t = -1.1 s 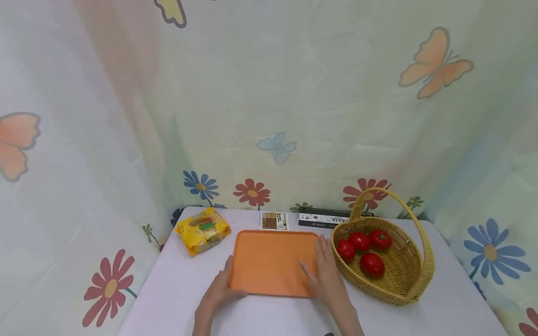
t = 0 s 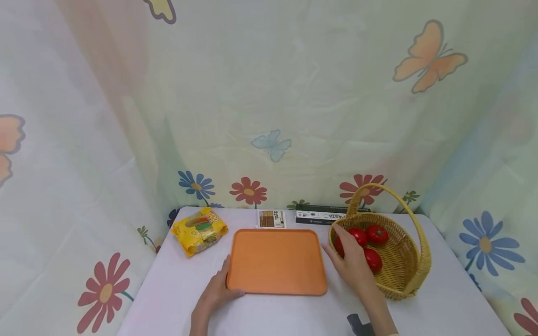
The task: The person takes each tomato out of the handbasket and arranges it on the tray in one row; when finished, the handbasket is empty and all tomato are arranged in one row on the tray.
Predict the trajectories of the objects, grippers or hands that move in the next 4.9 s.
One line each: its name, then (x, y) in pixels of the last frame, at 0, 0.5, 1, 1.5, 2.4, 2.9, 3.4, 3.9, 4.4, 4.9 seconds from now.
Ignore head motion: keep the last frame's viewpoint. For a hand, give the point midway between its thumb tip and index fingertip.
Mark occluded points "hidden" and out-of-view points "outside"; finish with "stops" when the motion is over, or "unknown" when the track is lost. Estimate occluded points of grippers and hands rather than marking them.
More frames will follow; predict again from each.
red tomato: (340, 246) (340, 246) (342, 245) (343, 245) (346, 248) (345, 247) (344, 243) (336, 236) (320, 227) (304, 224)
right hand: (340, 235) (347, 233) (352, 234) (350, 238) (352, 248) (351, 247) (352, 241) (344, 232) (330, 223) (313, 221)

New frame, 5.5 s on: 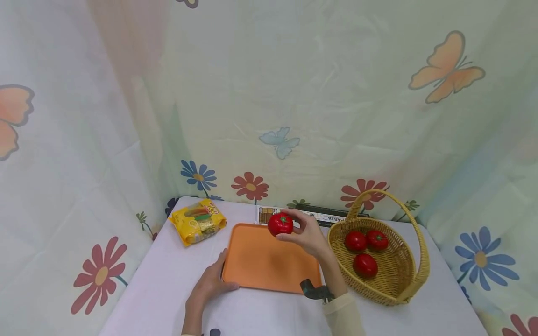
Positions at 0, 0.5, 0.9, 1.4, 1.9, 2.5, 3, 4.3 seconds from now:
red tomato: (281, 225) (258, 229) (249, 235) (245, 241) (242, 249) (241, 252) (237, 251) (236, 251)
right hand: (289, 222) (268, 226) (258, 231) (254, 238) (251, 245) (250, 249) stops

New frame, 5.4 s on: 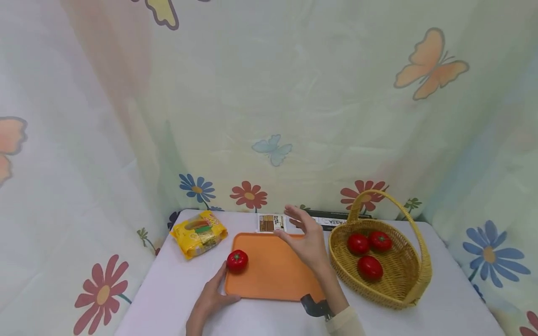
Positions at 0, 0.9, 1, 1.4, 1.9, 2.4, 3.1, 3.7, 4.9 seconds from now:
right hand: (292, 220) (353, 224) (355, 223) (359, 219) (357, 219) (356, 218) (364, 219) (366, 228) (364, 237)

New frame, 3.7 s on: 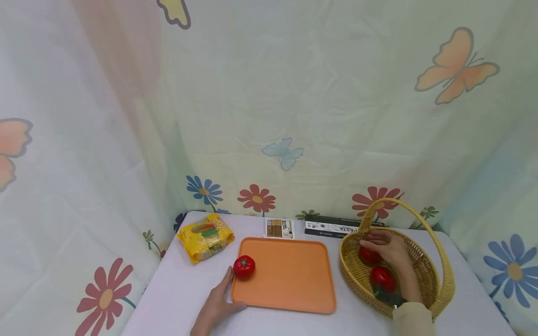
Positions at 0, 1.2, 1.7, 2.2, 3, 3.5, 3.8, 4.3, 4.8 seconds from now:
red tomato: (370, 252) (369, 255) (369, 257) (369, 257) (369, 256) (369, 253) (368, 252) (361, 248) (344, 246)
right hand: (378, 236) (376, 246) (374, 250) (375, 252) (376, 250) (377, 246) (377, 245) (370, 241) (352, 240)

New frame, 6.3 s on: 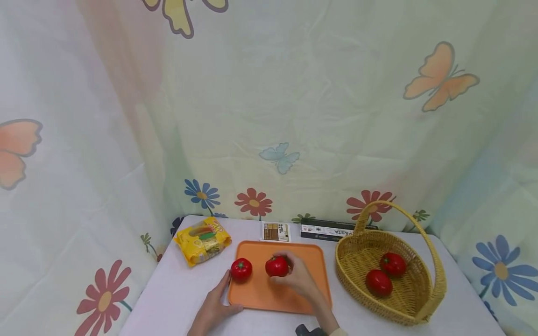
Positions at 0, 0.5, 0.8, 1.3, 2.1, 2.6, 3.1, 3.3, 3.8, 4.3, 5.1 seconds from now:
red tomato: (277, 267) (269, 271) (267, 272) stops
right hand: (284, 266) (275, 270) (272, 272) (271, 274) (272, 271) (270, 271) (270, 270) (270, 269) (269, 270) (269, 268) (301, 250)

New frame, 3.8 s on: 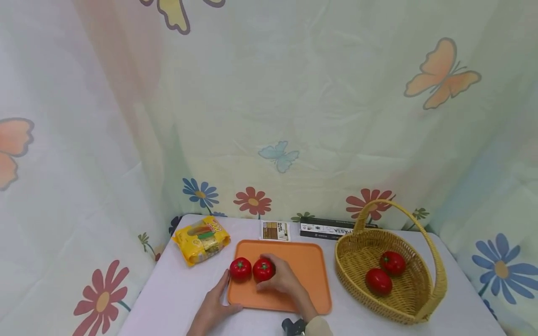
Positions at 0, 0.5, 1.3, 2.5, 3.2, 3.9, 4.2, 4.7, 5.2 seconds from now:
red tomato: (393, 263) (393, 263) (393, 263) (393, 263) (387, 261) (369, 253) (371, 253) (374, 257) (374, 258)
right hand: (269, 269) (269, 268) (301, 249) (373, 229) (395, 244) (379, 244) (380, 240) (382, 246) (385, 253)

